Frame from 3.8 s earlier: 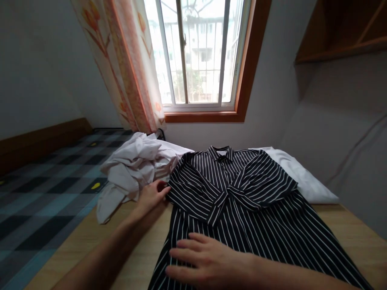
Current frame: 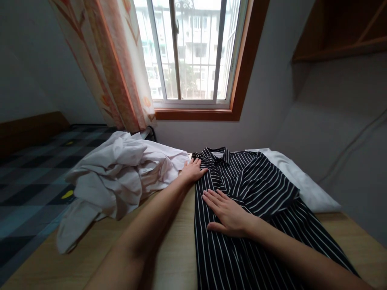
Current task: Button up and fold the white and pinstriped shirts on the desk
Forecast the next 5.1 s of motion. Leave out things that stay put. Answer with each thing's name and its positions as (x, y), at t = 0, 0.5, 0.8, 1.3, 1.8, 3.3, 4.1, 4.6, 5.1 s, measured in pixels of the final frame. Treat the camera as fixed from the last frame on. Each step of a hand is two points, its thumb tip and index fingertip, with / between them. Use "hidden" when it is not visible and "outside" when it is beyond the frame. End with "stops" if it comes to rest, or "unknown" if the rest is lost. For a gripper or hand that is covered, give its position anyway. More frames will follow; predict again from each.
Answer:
black pinstriped shirt: (248, 214) (251, 218) (249, 218) (251, 219) (249, 217) (246, 219) (242, 210) (239, 210) (241, 215)
left hand: (208, 169)/(203, 161) (198, 178)/(197, 176) (199, 177)/(197, 178) (197, 178)/(197, 176) (198, 169)/(197, 171) (215, 174)/(209, 166) (217, 172)/(212, 162) (214, 170)/(207, 162) (215, 169)/(207, 160)
right hand: (206, 228)/(202, 197) (195, 264)/(206, 245) (201, 247)/(203, 248) (203, 249)/(206, 249) (201, 256)/(205, 252) unknown

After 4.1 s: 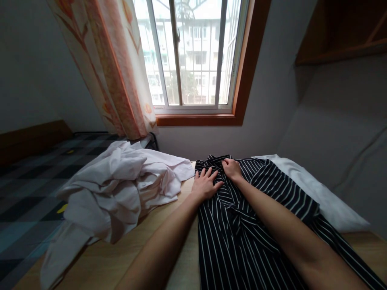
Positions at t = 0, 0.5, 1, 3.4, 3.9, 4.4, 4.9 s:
black pinstriped shirt: (254, 227) (252, 228) (255, 235) (239, 251) (229, 239) (230, 223) (229, 221)
left hand: (224, 182)/(218, 171) (221, 180)/(212, 170) (221, 179)/(212, 169) (255, 182)/(251, 180) (231, 201)/(231, 187) (233, 183)/(238, 177) (229, 176)/(232, 175)
right hand: (223, 161)/(221, 164) (225, 192)/(219, 177) outside unknown

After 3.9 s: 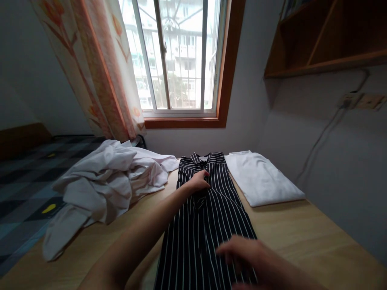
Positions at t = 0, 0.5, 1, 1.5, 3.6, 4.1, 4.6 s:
black pinstriped shirt: (207, 217) (208, 204) (209, 204) (211, 202) hidden hidden (210, 225)
left hand: (209, 188)/(210, 177) (211, 173)/(215, 168) (209, 169)/(212, 169) (210, 153)/(210, 150) unknown
right hand: (229, 279)/(215, 256) (213, 157)/(219, 157) (220, 159)/(220, 157) (211, 158)/(208, 161) unknown

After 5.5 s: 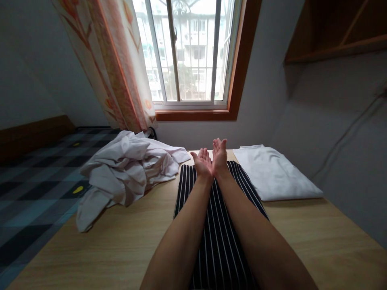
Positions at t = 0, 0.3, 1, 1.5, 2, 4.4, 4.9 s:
black pinstriped shirt: (218, 217) (219, 214) (219, 218) (219, 219) (219, 221) (278, 174) (274, 173)
left hand: (190, 153)/(203, 146) (214, 160)/(219, 159) (198, 166)/(196, 158) (219, 248)/(212, 205) (188, 215)/(185, 198) (255, 177)/(242, 164) (263, 172)/(251, 162)
right hand: (226, 141)/(214, 138) (216, 159)/(211, 157) (229, 174)/(232, 165) (213, 194)/(215, 179) (238, 195)/(240, 184) (315, 180)/(313, 171) (259, 163)/(256, 158)

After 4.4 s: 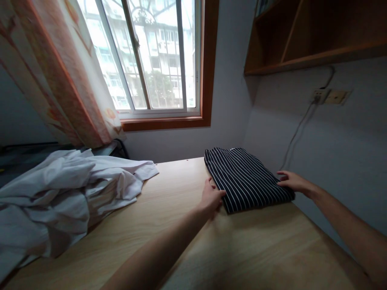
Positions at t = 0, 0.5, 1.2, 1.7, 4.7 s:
black pinstriped shirt: (247, 179) (240, 174) (231, 192) stops
white button-up shirt: (70, 187) (70, 187) (70, 187) (80, 194) (202, 218)
left hand: (223, 188)/(212, 174) (232, 179)/(222, 170) (184, 183)/(177, 163) (63, 182)/(64, 187) (109, 154)/(108, 145)
right hand: (277, 181)/(275, 172) (229, 170)/(228, 165) (242, 170)/(245, 165) (242, 173)/(242, 173) (240, 135)/(246, 113)

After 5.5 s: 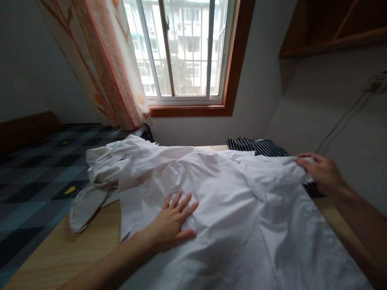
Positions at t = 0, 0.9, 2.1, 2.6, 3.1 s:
white button-up shirt: (221, 209) (209, 204) (220, 200) (222, 209) (224, 208)
left hand: (195, 235)/(199, 204) (227, 160)/(228, 154) (178, 176)/(173, 167) (157, 227)/(149, 231) unknown

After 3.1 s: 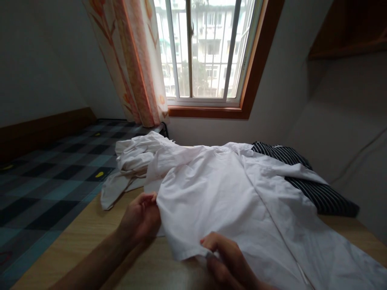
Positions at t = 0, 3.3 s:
right hand: (208, 262)/(208, 268) (245, 225)/(241, 216)

